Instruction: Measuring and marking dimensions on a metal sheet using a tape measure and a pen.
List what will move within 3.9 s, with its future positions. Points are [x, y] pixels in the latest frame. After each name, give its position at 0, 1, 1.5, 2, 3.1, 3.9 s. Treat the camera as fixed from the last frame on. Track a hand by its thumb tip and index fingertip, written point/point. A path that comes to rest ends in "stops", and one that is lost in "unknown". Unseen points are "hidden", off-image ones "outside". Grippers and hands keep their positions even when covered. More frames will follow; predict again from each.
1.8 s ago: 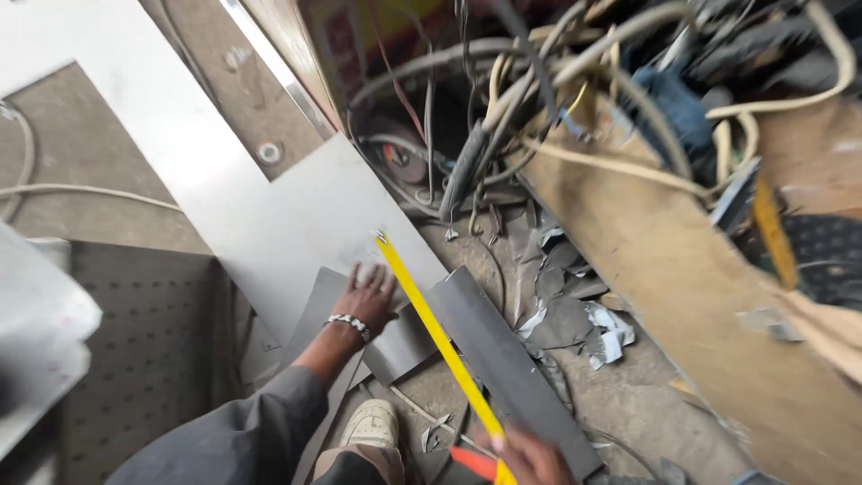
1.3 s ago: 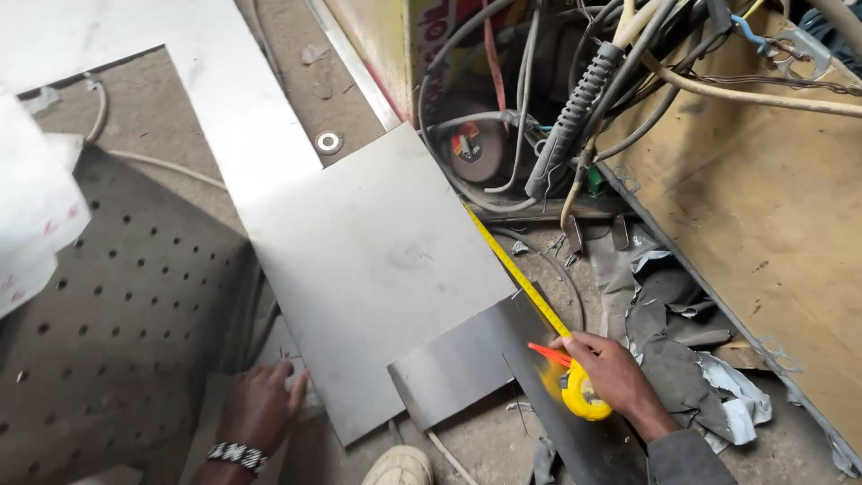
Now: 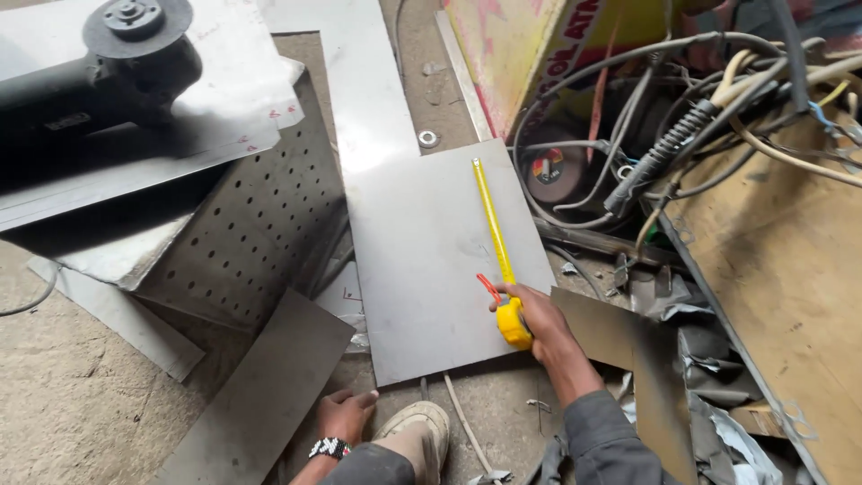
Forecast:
yellow tape measure: [513, 323] [489, 296] [590, 393] [556, 466] [545, 473] [548, 472]
large stepped metal sheet: [411, 216] [414, 216] [432, 213] stops
left hand: [379, 391]/[360, 393] [387, 370]/[380, 374] [384, 345]/[374, 348] [390, 359]/[389, 343] [391, 371]/[391, 355] [392, 372]/[392, 355]
right hand: [505, 284]/[494, 290] [484, 268]/[470, 275] [562, 334]/[537, 348] [554, 407]/[537, 431] [545, 415]/[531, 438] [548, 413]/[531, 434]

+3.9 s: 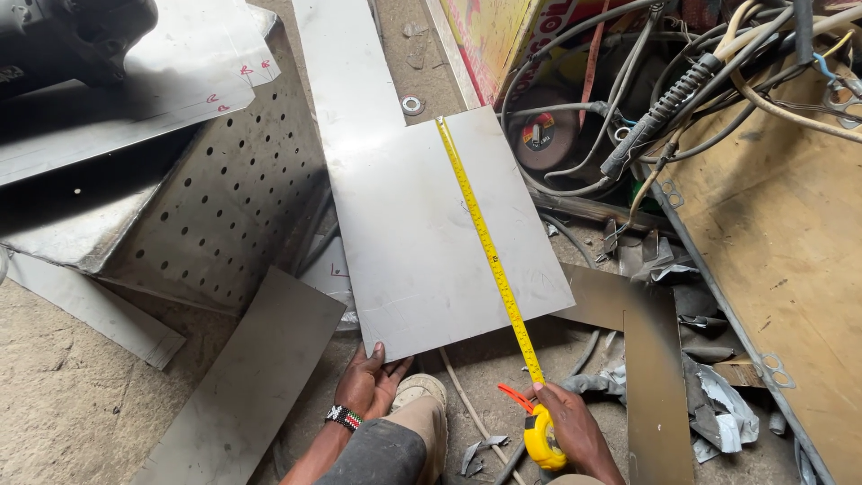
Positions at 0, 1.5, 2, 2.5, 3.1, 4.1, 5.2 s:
yellow tape measure: [543, 438] [580, 416] [590, 411] [764, 483] [634, 422] outside outside
left hand: [382, 349]/[382, 332] [350, 260]/[355, 257] [364, 279]/[365, 273] [350, 287]/[357, 286] [348, 291]/[361, 290] [336, 300]/[362, 290] [345, 295]/[366, 295]

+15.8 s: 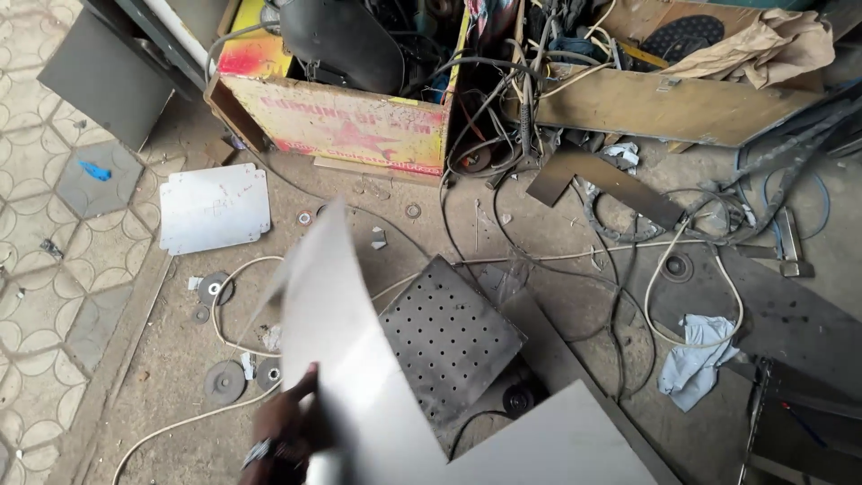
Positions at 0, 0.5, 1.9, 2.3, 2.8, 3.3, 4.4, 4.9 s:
yellow tape measure: hidden [629, 472] [497, 384] [498, 386] [525, 418] [497, 413] hidden hidden
large stepped metal sheet: [404, 438] [377, 353] [357, 312] [356, 311] [389, 331] [396, 325] [365, 327] [365, 327]
left hand: [319, 366]/[312, 403] [260, 304]/[252, 339] [296, 325]/[285, 323] [329, 326]/[314, 339] [365, 354]/[357, 359] [395, 360]/[391, 346] unknown

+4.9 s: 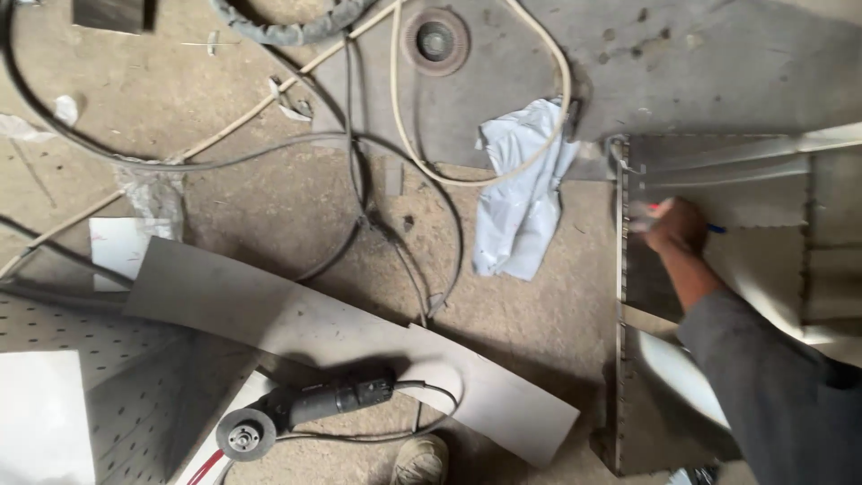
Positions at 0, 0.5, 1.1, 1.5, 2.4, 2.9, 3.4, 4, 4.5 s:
large stepped metal sheet: [38, 420] [38, 420] [38, 420] outside outside stops
blue pencil with red end: [690, 220] [478, 325] outside outside outside outside outside outside outside
right hand: [655, 226]/[658, 220] [480, 293]/[471, 296] outside outside outside outside outside outside outside

